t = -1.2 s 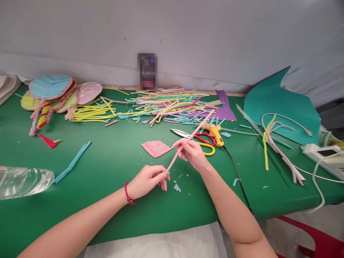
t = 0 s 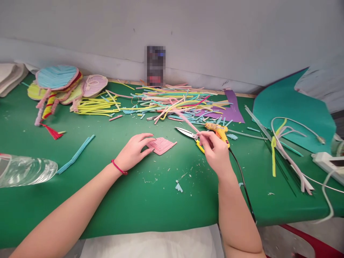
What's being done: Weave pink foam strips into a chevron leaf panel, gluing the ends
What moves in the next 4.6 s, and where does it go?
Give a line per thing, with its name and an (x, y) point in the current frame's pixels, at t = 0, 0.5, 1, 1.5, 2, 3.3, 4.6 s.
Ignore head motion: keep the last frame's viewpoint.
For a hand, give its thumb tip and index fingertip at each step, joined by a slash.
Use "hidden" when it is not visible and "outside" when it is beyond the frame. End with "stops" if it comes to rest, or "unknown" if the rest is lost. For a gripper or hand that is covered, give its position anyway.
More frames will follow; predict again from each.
long pink fuzzy strip: (198, 133) (180, 147) (178, 146) (191, 135) (235, 129) (200, 135) (175, 166)
left hand: (154, 148)/(157, 141) (163, 161)/(168, 149) (163, 161)/(168, 150) (163, 161)/(168, 150) (158, 154)/(164, 148) (158, 152)/(158, 140) (166, 168)/(165, 151)
right hand: (200, 138)/(196, 137) (173, 148)/(174, 147) (174, 146)/(173, 148) (191, 138)/(189, 139) (228, 128)/(221, 133) (194, 134)/(194, 131) (172, 165)/(175, 172)

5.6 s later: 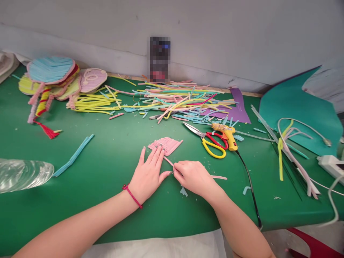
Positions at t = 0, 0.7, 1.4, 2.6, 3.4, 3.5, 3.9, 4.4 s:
long pink fuzzy strip: (181, 170) (180, 170) (180, 170) (173, 165) stops
right hand: (177, 169)/(179, 176) (176, 168)/(179, 175) (176, 168)/(179, 175) (170, 161)/(172, 166) stops

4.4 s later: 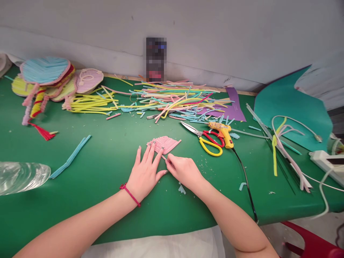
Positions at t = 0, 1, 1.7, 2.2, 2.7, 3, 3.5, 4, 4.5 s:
long pink fuzzy strip: (171, 163) (171, 163) (171, 163) (171, 162) (181, 160) (181, 159) (181, 158) (182, 156) (177, 141)
right hand: (168, 161)/(169, 165) (168, 160)/(170, 163) (167, 160)/(167, 163) (168, 159)/(169, 162) (169, 156)/(167, 157) (168, 155)/(165, 156) (168, 155)/(165, 157) (168, 154)/(164, 155) (164, 153)/(163, 155)

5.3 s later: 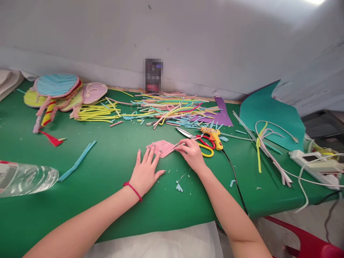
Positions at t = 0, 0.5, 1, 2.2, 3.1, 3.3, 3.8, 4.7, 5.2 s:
long pink fuzzy strip: (176, 147) (176, 147) (177, 148) (178, 154) stops
pink chevron leaf panel: (162, 148) (162, 148) (162, 148) (162, 148) (162, 148) (162, 148) (162, 148) (158, 128) (160, 128)
yellow hot glue gun: (213, 135) (213, 135) (213, 135) (222, 128) (226, 123) (224, 122) (216, 123) (204, 125) (192, 129)
left hand: (164, 170)/(161, 152) (164, 170)/(160, 152) (163, 169)/(160, 152) (161, 161)/(161, 151) (179, 133)/(180, 130) (182, 125)/(181, 126) unknown
right hand: (177, 149)/(174, 151) (177, 147)/(172, 146) (176, 147)/(173, 148) (221, 131)/(225, 132) (223, 128)/(223, 129) (223, 128)/(223, 129) (216, 129)/(215, 129) (201, 130)/(204, 131) (185, 139)/(197, 132)

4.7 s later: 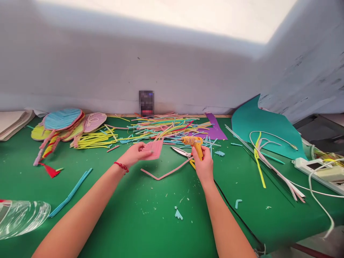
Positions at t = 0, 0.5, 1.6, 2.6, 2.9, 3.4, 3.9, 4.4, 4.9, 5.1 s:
yellow hot glue gun: (195, 143) (182, 149) (173, 154) (175, 152) (176, 151) (172, 153) (177, 151) (180, 149) (182, 148) (183, 148)
left hand: (154, 153)/(149, 153) (155, 149)/(156, 148) (154, 148)/(156, 145) (155, 149)/(155, 148) (154, 149)/(155, 148) (155, 147)/(157, 145) (153, 149)/(154, 149) stops
right hand: (193, 149)/(197, 148) (178, 159)/(189, 151) (174, 164)/(181, 154) (176, 162)/(182, 153) (177, 161)/(183, 153) (175, 163)/(180, 154) (178, 161)/(184, 153) (180, 160)/(187, 152) (181, 158)/(188, 151) (182, 158)/(190, 150)

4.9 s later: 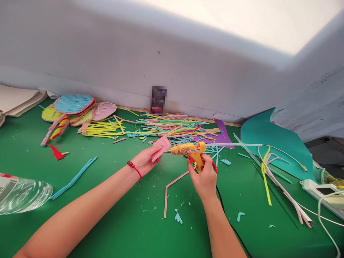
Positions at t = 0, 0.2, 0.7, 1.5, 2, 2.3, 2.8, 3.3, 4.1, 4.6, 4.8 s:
pink chevron leaf panel: (161, 147) (161, 146) (162, 146) (164, 148) (164, 148) (165, 149) (166, 151) (168, 153) (169, 155) (172, 157) (171, 157)
yellow hot glue gun: (193, 150) (194, 150) (197, 149) (202, 149) (202, 148) (203, 148) (202, 148) (201, 148) (202, 148) (211, 150) (222, 155)
left hand: (163, 147)/(162, 147) (163, 147)/(163, 147) (163, 147)/(163, 148) (164, 148)/(164, 149) (167, 149)/(165, 150) (167, 149)/(166, 151) (170, 151)/(168, 152) (171, 152)/(167, 156) (173, 154)/(169, 159) (176, 158)/(173, 160) (174, 159)/(167, 160)
right hand: (190, 161)/(198, 154) (191, 160)/(199, 154) (192, 159)/(202, 154) (196, 159)/(206, 155) (197, 159)/(206, 154) (197, 159)/(206, 154) (198, 158)/(206, 154) (198, 158)/(206, 154) (199, 158)/(205, 154) (205, 155)/(214, 154) (214, 157)/(223, 159)

